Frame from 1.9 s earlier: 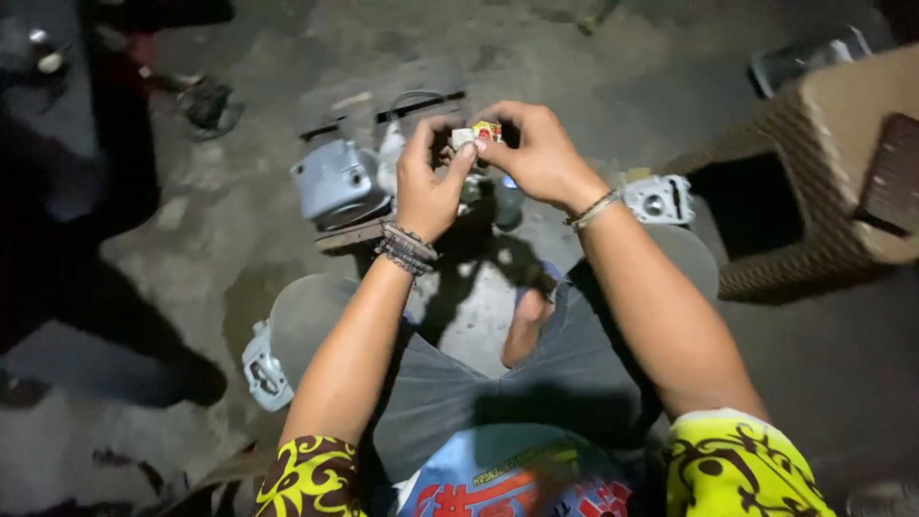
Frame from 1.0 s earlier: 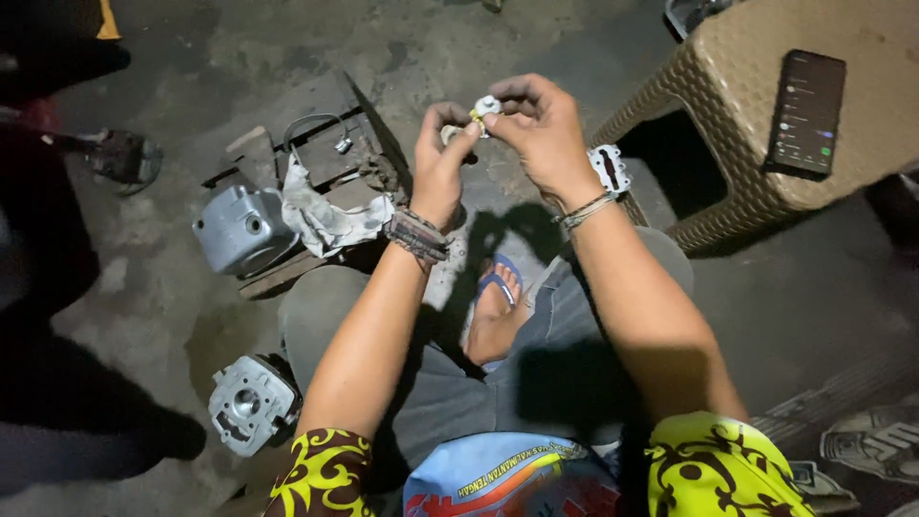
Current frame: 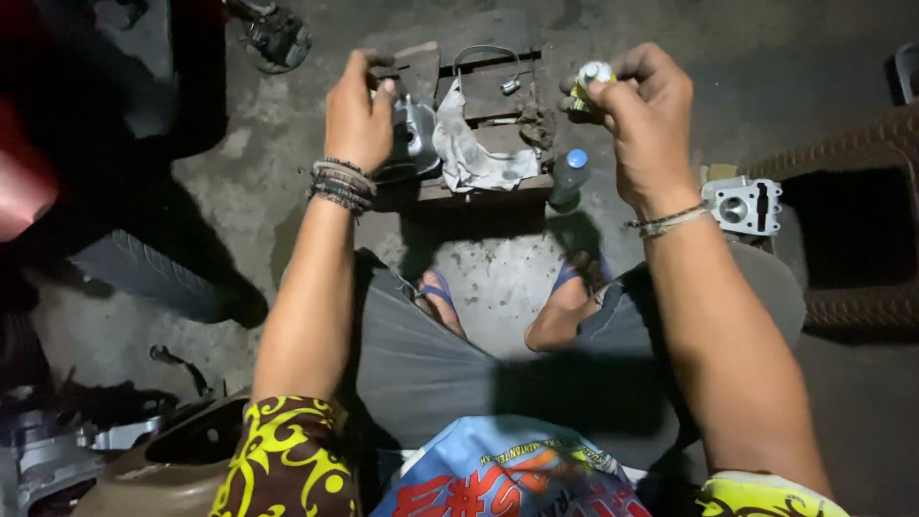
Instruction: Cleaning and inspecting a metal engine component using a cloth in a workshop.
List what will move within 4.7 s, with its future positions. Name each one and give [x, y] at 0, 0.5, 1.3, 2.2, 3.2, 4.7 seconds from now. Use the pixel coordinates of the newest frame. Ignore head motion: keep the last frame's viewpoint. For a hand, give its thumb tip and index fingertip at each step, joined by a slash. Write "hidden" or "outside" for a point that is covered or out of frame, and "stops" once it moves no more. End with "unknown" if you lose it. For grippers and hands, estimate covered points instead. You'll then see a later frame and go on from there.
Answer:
silver metal cylinder head cover: [408, 136] [425, 133] [451, 116] [453, 115] [441, 101] [447, 111]
yellow tube of polish paste: [590, 85] [565, 67] [519, 80] [483, 91] [510, 62] [516, 53]
left hand: [385, 89]/[382, 60] [438, 173]/[400, 88] [479, 166]/[407, 77] [489, 162]/[418, 78] [478, 145]/[396, 67] [481, 154]/[405, 75]
right hand: [603, 92]/[610, 86] [561, 80]/[564, 63] [509, 97]/[507, 69] [501, 106]/[476, 79] [513, 80]/[509, 53] [517, 71]/[516, 51]

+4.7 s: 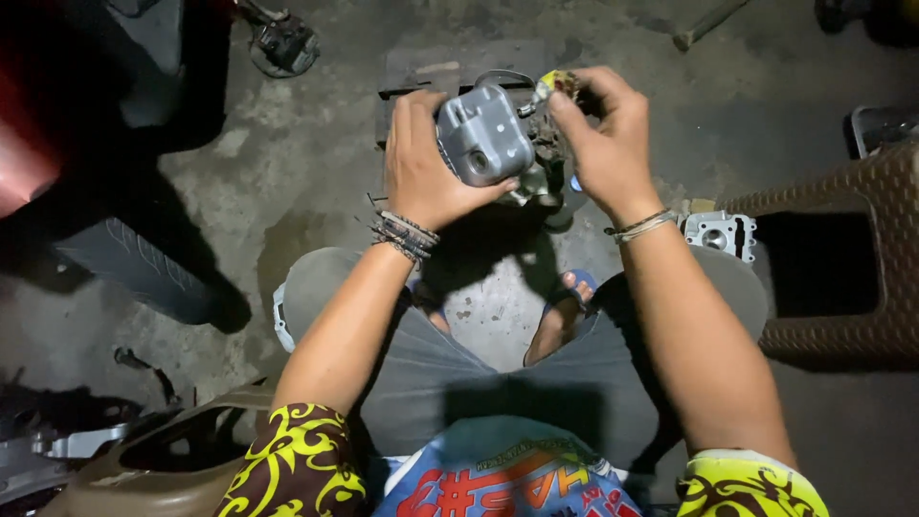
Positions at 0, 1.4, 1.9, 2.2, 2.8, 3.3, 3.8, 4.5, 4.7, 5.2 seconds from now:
silver metal cylinder head cover: [482, 135] [498, 155] [497, 151] [495, 157] [469, 136] [417, 135] [424, 146] [392, 143] stops
yellow tube of polish paste: [556, 86] [536, 130] [585, 77] [577, 87] [545, 107] [590, 78] [568, 89] [521, 124] [517, 132] [513, 142]
small white tube cap: hidden hidden hidden hidden hidden hidden hidden [472, 139] [490, 139] [498, 136]
left hand: [509, 178]/[445, 99] [518, 192]/[486, 117] [505, 183]/[476, 111] [521, 196]/[465, 117] [507, 192]/[430, 98] [439, 167]/[377, 109] [448, 133]/[389, 111] [495, 147]/[464, 128] [510, 152]/[485, 134] [487, 144]/[504, 138]
right hand: [556, 103]/[555, 85] [542, 138]/[528, 117] [583, 94]/[581, 71] [583, 90]/[577, 92] [558, 97]/[545, 102] [602, 82]/[589, 72] [579, 94]/[569, 87] [517, 130]/[525, 120] [508, 141]/[520, 133] [519, 135]/[514, 138]

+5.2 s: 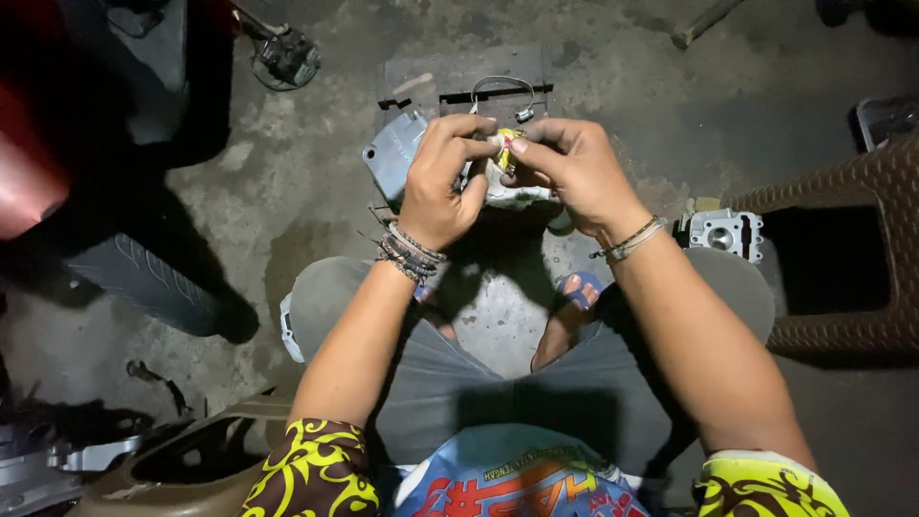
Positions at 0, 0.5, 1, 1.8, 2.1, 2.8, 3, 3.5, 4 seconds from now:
silver metal cylinder head cover: [393, 155] [393, 155] [393, 155] [432, 154] [444, 159] [420, 119] [427, 124] [439, 128] [440, 127]
yellow tube of polish paste: [510, 149] [510, 140] [516, 142] [548, 110] [526, 118] [497, 110] stops
small white tube cap: [494, 145] [489, 137] [495, 142] [522, 115] [513, 130] hidden hidden hidden hidden
left hand: [484, 153]/[500, 147] [484, 165]/[482, 113] [496, 154]/[476, 141] [453, 198]/[396, 106] [458, 201]/[410, 123] [468, 158]/[369, 80] [467, 165]/[381, 86] [466, 169]/[394, 94] [474, 171]/[392, 93]
right hand: [515, 143]/[511, 145] [518, 143]/[512, 138] [511, 137]/[519, 144] [544, 114]/[554, 101] [527, 124]/[539, 110] [472, 205]/[485, 105] [462, 227]/[477, 109] [458, 219]/[454, 122] [459, 217]/[456, 124]

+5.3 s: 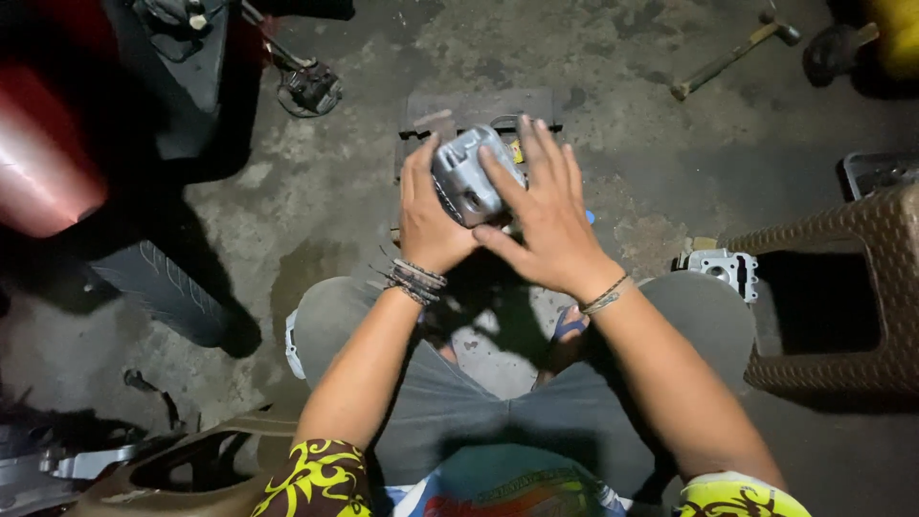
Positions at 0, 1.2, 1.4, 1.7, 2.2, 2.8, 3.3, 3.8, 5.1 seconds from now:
silver metal cylinder head cover: [475, 175] [471, 177] [452, 159] [449, 160] [459, 171] [441, 155] [462, 159] [469, 166] [480, 175]
left hand: [499, 217]/[435, 137] [504, 217]/[440, 137] [494, 207]/[414, 127] [490, 207]/[411, 129] [489, 215]/[421, 132] [477, 197]/[397, 125] [486, 208]/[419, 125] [493, 207]/[430, 130] [494, 203]/[454, 141]
right hand: [474, 230]/[481, 149] [479, 220]/[490, 140] [477, 229]/[489, 143] [474, 234]/[487, 147] [476, 218]/[492, 133] [468, 241]/[475, 152] [470, 229]/[467, 149] [470, 222]/[471, 146] [501, 192]/[492, 136]

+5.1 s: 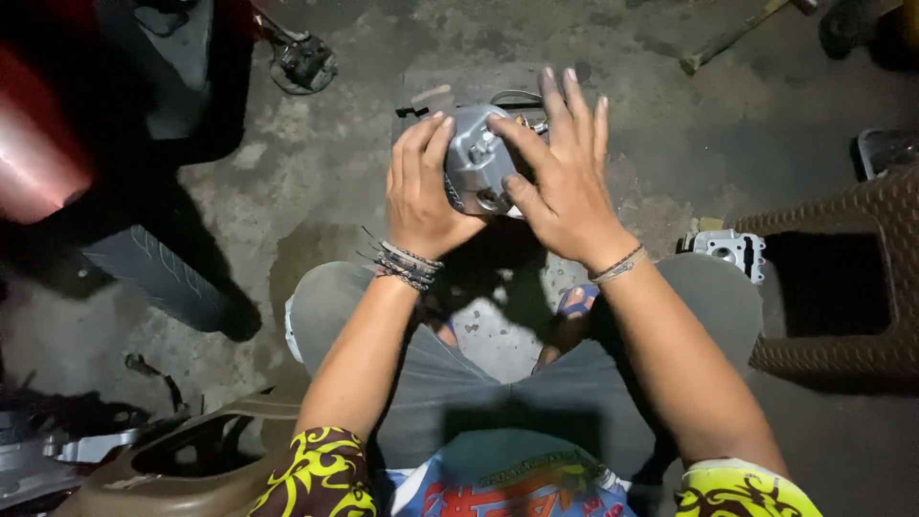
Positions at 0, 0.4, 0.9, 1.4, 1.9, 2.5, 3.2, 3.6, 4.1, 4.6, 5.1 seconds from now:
silver metal cylinder head cover: [480, 158] [479, 156] [495, 167] [496, 174] stops
left hand: [495, 188]/[451, 122] [486, 181]/[455, 127] [489, 196]/[467, 128] [494, 198]/[478, 138] [494, 201]/[478, 134] [494, 198]/[475, 131] [496, 206]/[488, 146] [494, 211]/[477, 141] [495, 212]/[478, 142] [488, 210]/[476, 134] [486, 202]/[475, 138]
right hand: [501, 176]/[492, 117] [496, 196]/[482, 147] [539, 156]/[531, 127] [536, 165]/[529, 152] [535, 180]/[520, 156] [534, 177]/[523, 151] [555, 187]/[534, 161] [548, 197]/[517, 164] [539, 191]/[524, 162] [547, 177]/[532, 149] [547, 173]/[523, 135]

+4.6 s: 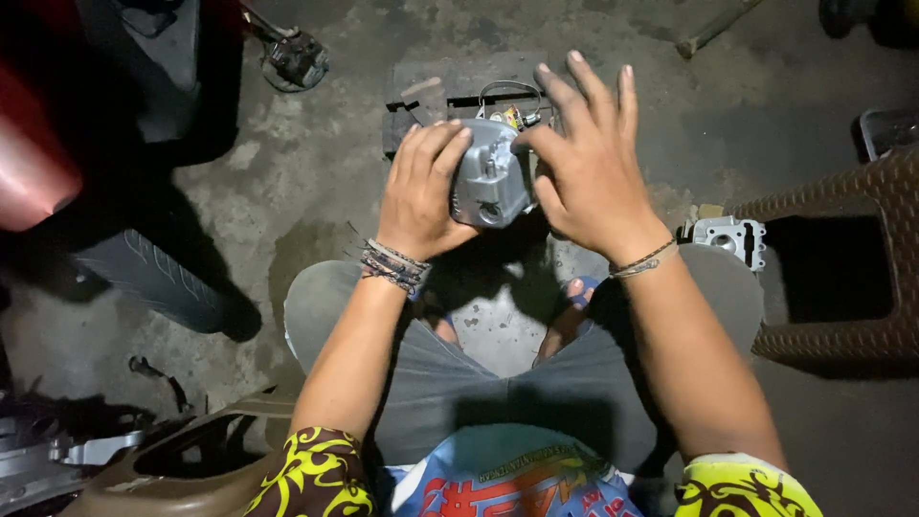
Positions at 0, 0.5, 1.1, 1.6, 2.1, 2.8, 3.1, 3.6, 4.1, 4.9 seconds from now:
silver metal cylinder head cover: [488, 171] [488, 171] [483, 172] [491, 177] [479, 167] [450, 150] [464, 153] [441, 140] stops
left hand: [485, 206]/[468, 130] [482, 198]/[468, 134] [486, 197]/[455, 136] [486, 204]/[470, 141] [485, 197]/[451, 129] [471, 182]/[404, 116] [481, 190]/[420, 115] [485, 182]/[389, 106] [483, 179]/[384, 109] [471, 168]/[391, 113]
right hand: [542, 172]/[526, 143] [541, 167]/[516, 130] [546, 190]/[493, 155] [548, 182]/[508, 177] [553, 189]/[496, 137] [538, 201]/[490, 115] [532, 207]/[484, 113] [526, 211]/[478, 113] [523, 215]/[486, 117] [502, 207]/[452, 126]

